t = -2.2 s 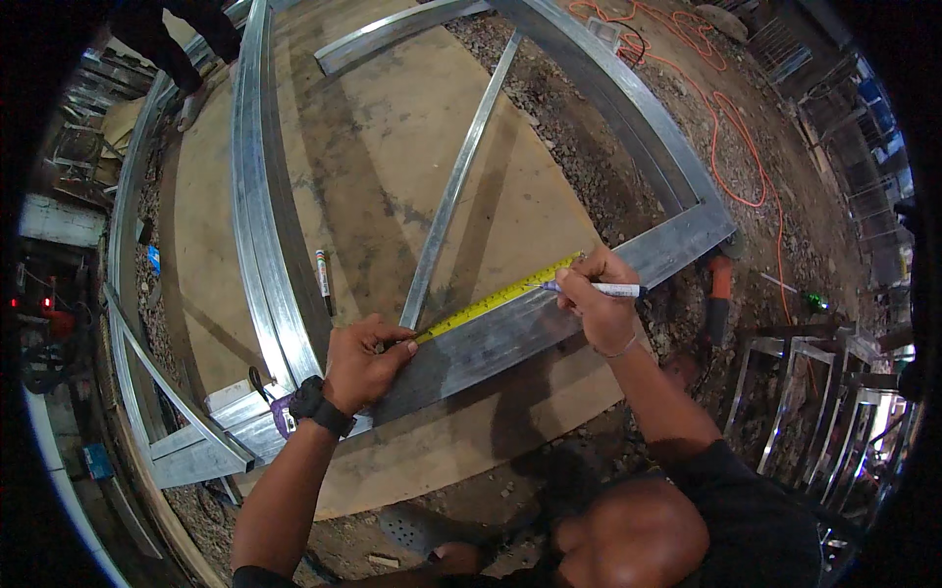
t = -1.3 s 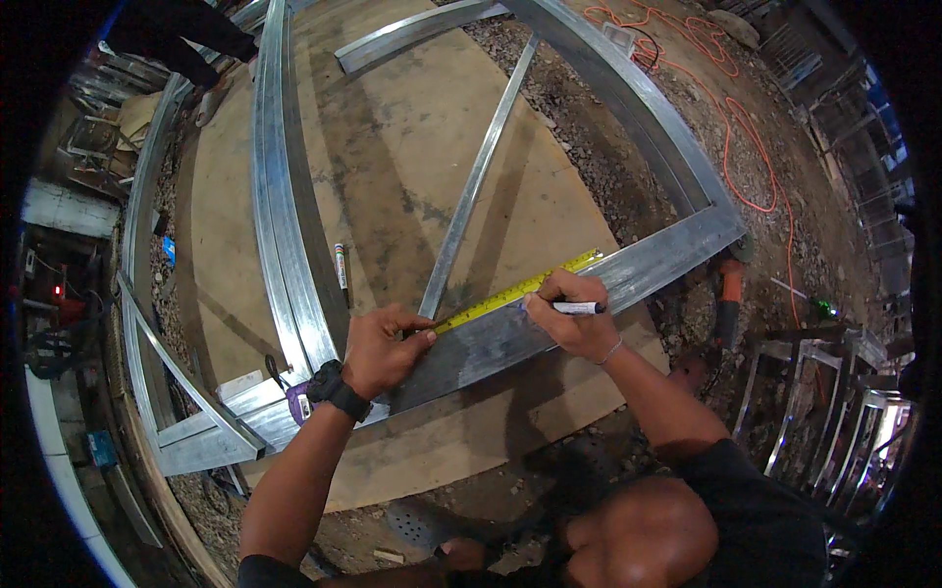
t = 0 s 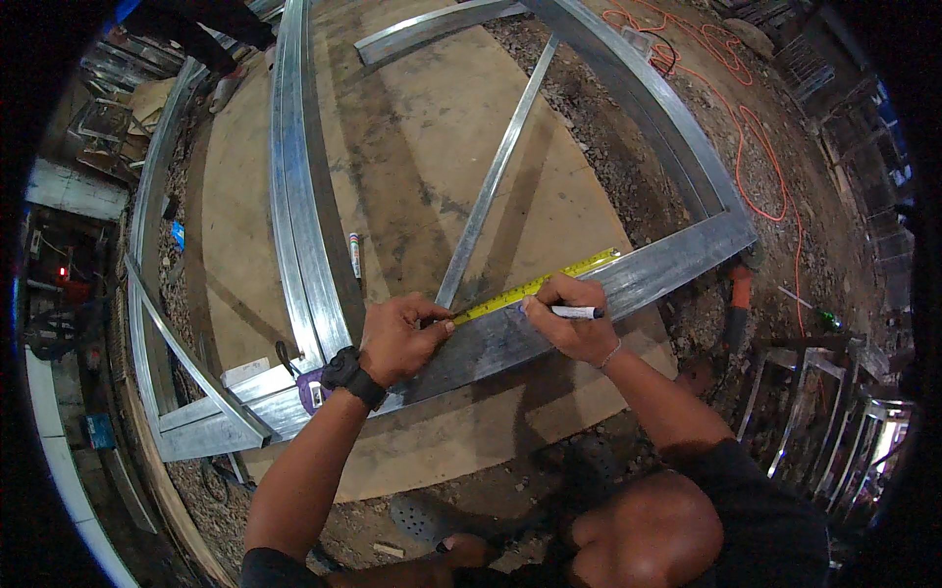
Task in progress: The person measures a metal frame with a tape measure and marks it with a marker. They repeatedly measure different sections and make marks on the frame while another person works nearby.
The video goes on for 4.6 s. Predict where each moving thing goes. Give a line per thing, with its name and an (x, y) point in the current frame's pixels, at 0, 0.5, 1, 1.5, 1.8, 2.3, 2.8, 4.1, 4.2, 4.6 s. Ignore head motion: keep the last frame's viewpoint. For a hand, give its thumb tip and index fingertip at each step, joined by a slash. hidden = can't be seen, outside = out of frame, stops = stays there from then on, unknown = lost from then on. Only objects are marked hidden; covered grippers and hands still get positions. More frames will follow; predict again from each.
yellow and purple tape measure: (477, 312) (477, 310) (477, 310) (467, 313) (449, 321) (448, 319) (453, 318) (458, 318) stops
white marker with black end: (568, 312) (562, 313) (583, 294) (555, 291) (556, 293) (554, 293) (552, 296) (515, 326) (511, 332) (515, 337)
left hand: (446, 327)/(442, 317) (444, 327)/(442, 318) (445, 328)/(441, 315) (439, 332)/(434, 315) (384, 357)/(375, 346) (380, 358)/(380, 345) (397, 350)/(404, 331) (442, 334)/(440, 326) stops
right hand: (528, 304)/(550, 310) (523, 306)/(546, 312) (534, 288)/(544, 285) (528, 286)/(525, 275) (527, 287)/(525, 275) (529, 286)/(526, 275) (529, 286)/(526, 276) (487, 324)/(496, 318) (479, 334)/(496, 330) (473, 332)/(499, 337)

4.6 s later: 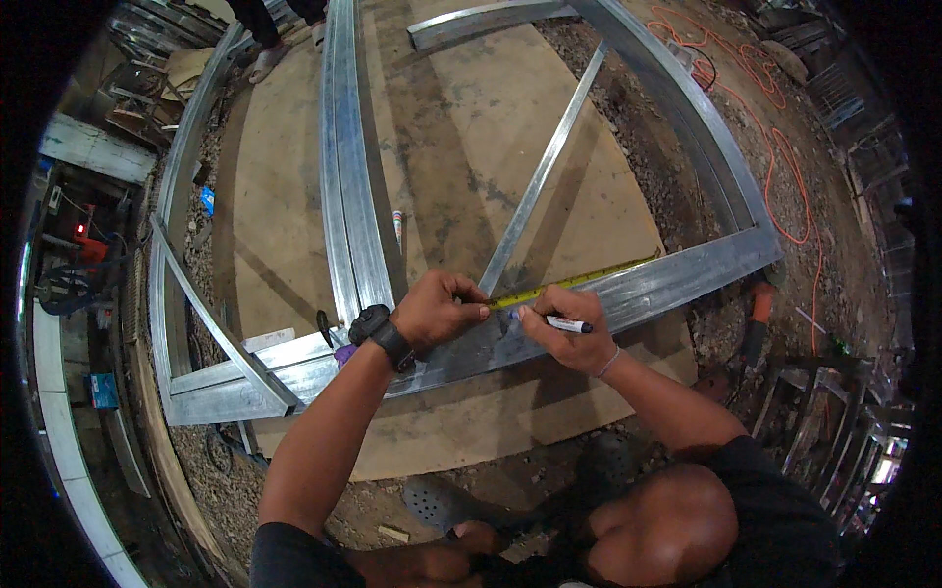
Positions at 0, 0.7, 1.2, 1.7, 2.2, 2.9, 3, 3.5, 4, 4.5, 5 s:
yellow and purple tape measure: (506, 301) (505, 300) (500, 302) (484, 306) (487, 306) (484, 305) (484, 305) (485, 305) (482, 306) (450, 317) (458, 315)
white marker with black end: (561, 322) (558, 320) (543, 301) (543, 302) (567, 291) (536, 312) (534, 312) (540, 308) (549, 284) stops
left hand: (485, 316)/(484, 307) (485, 315)/(484, 307) (485, 314)/(483, 307) (453, 321)/(455, 310) (456, 321)/(460, 307) (457, 321)/(461, 309) (457, 321)/(461, 309) (458, 321)/(462, 310) (454, 324)/(454, 310) (396, 345)/(395, 319) (407, 330)/(405, 324)
right hand: (522, 314)/(545, 321) (520, 314)/(542, 319) (518, 301)/(520, 287) (520, 299)/(519, 284) (529, 283)/(533, 270) (503, 316)/(517, 315) (502, 316)/(517, 316) (505, 313)/(517, 312) (527, 289)/(528, 280) stops

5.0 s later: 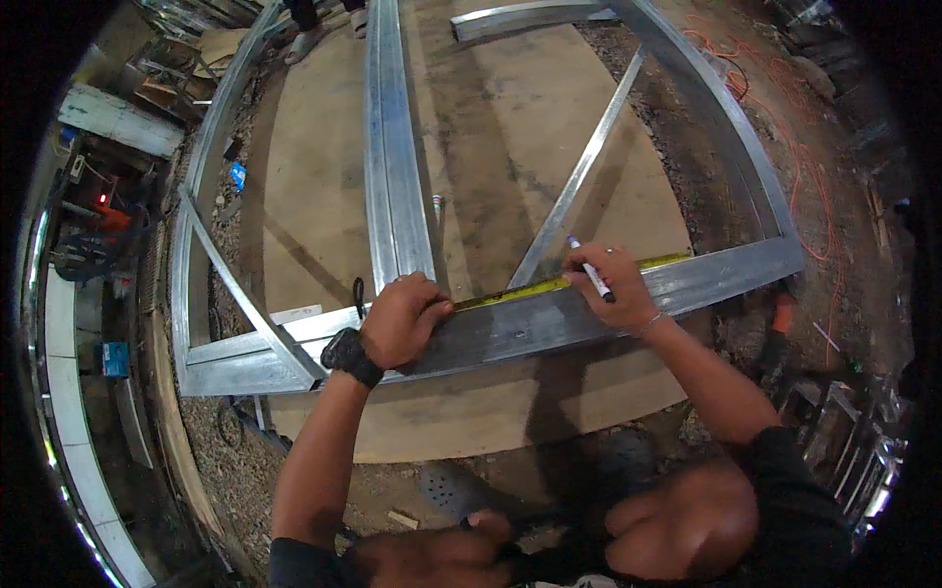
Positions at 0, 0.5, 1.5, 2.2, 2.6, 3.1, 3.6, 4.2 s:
yellow and purple tape measure: (497, 298) (499, 296) (480, 301) stops
left hand: (444, 310)/(442, 305) (446, 321)/(445, 304) (430, 318)/(424, 308) stops

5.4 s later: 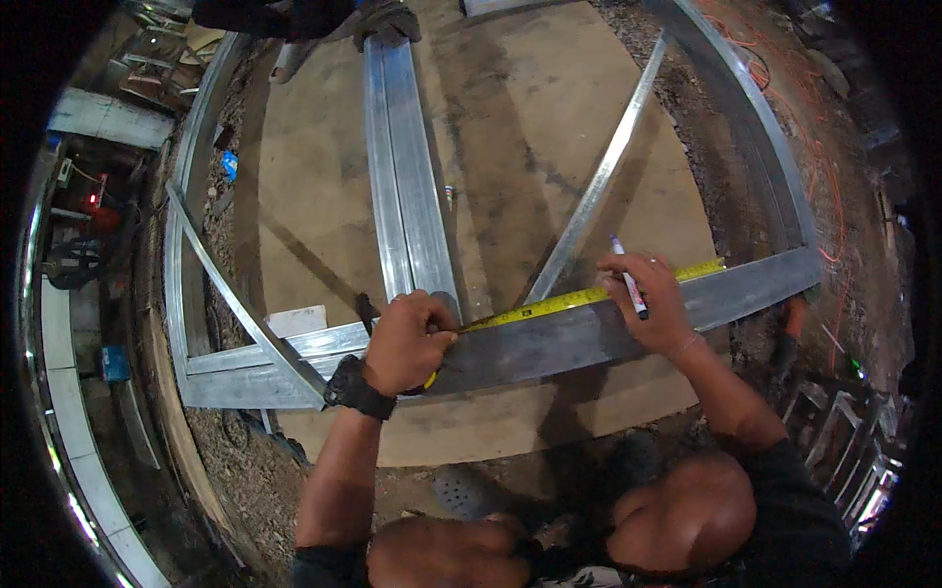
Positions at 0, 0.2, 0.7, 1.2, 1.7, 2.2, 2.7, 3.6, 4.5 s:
white marker with black end: (630, 282) (633, 283) (639, 283) (636, 275) (632, 281) (634, 279) (636, 278) (637, 282) (551, 349)
left hand: (452, 339)/(446, 329) (452, 337)/(445, 329) (452, 336)/(445, 330) (449, 337)/(442, 331) (449, 340)/(444, 328) (486, 329)/(490, 313) (485, 330)/(487, 317) (466, 338)/(466, 324) (468, 333)/(469, 320)
right hand: (610, 283)/(607, 267) (612, 286)/(610, 270) (617, 288)/(614, 273) (616, 281)/(615, 264) (603, 297)/(610, 275) (604, 298)/(612, 273) (607, 297)/(614, 270) (610, 298)/(616, 274) (518, 348)/(532, 343)

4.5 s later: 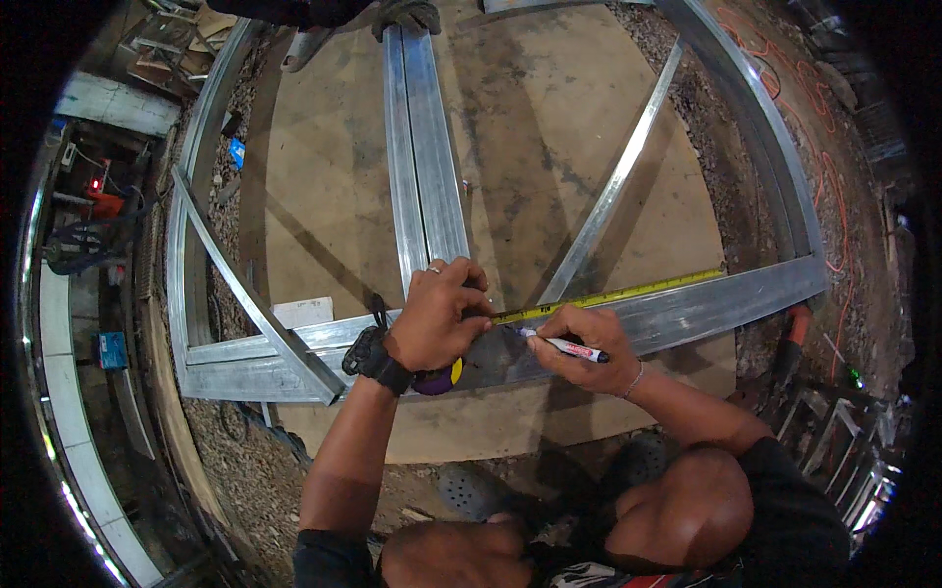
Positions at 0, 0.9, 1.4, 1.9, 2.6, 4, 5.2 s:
yellow and purple tape measure: (515, 316) (511, 306) (415, 368) (405, 428) (436, 437) (483, 578) outside
white marker with black end: (568, 347) (615, 321) (742, 318) (599, 315) (561, 329) (715, 316) (708, 266)
left hand: (482, 330)/(484, 316) (480, 321)/(482, 309) (388, 334)/(386, 329) (364, 394)/(374, 397) (405, 399)/(411, 407) (537, 557)/(490, 466) (472, 571)/(411, 508)
right hand: (535, 346)/(549, 341) (581, 309)/(582, 301) (719, 286)/(714, 266) (557, 320)/(581, 325) (527, 326)/(550, 327) (691, 312)/(705, 288) (691, 263)/(703, 240)

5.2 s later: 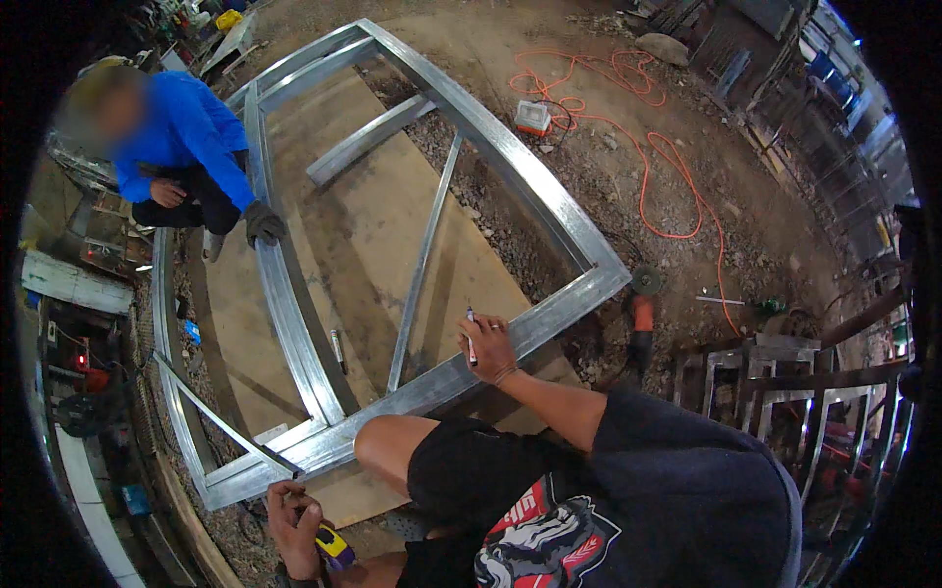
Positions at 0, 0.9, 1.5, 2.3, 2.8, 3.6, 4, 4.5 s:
yellow and purple tape measure: (334, 547) (368, 510) (377, 518) (382, 520) (386, 524) (412, 537) (415, 535) (418, 532)
white marker with black end: (471, 338) (357, 429) (358, 436) (379, 432) (382, 432) (407, 488) (436, 515) (412, 498)
left hand: (317, 507)/(299, 489) (342, 476)/(325, 460) (354, 483)/(336, 464) (357, 481)/(346, 465) (363, 483)/(344, 465) (416, 503)/(405, 488) (445, 527)/(431, 514) (417, 505)/(413, 496)
right hand: (458, 342)/(457, 325) (335, 446)/(341, 447) (338, 447)/(347, 454) (360, 425)/(369, 432) (363, 437)/(371, 438) (369, 453)/(354, 458) (404, 503)/(387, 504) (406, 453)/(379, 466)

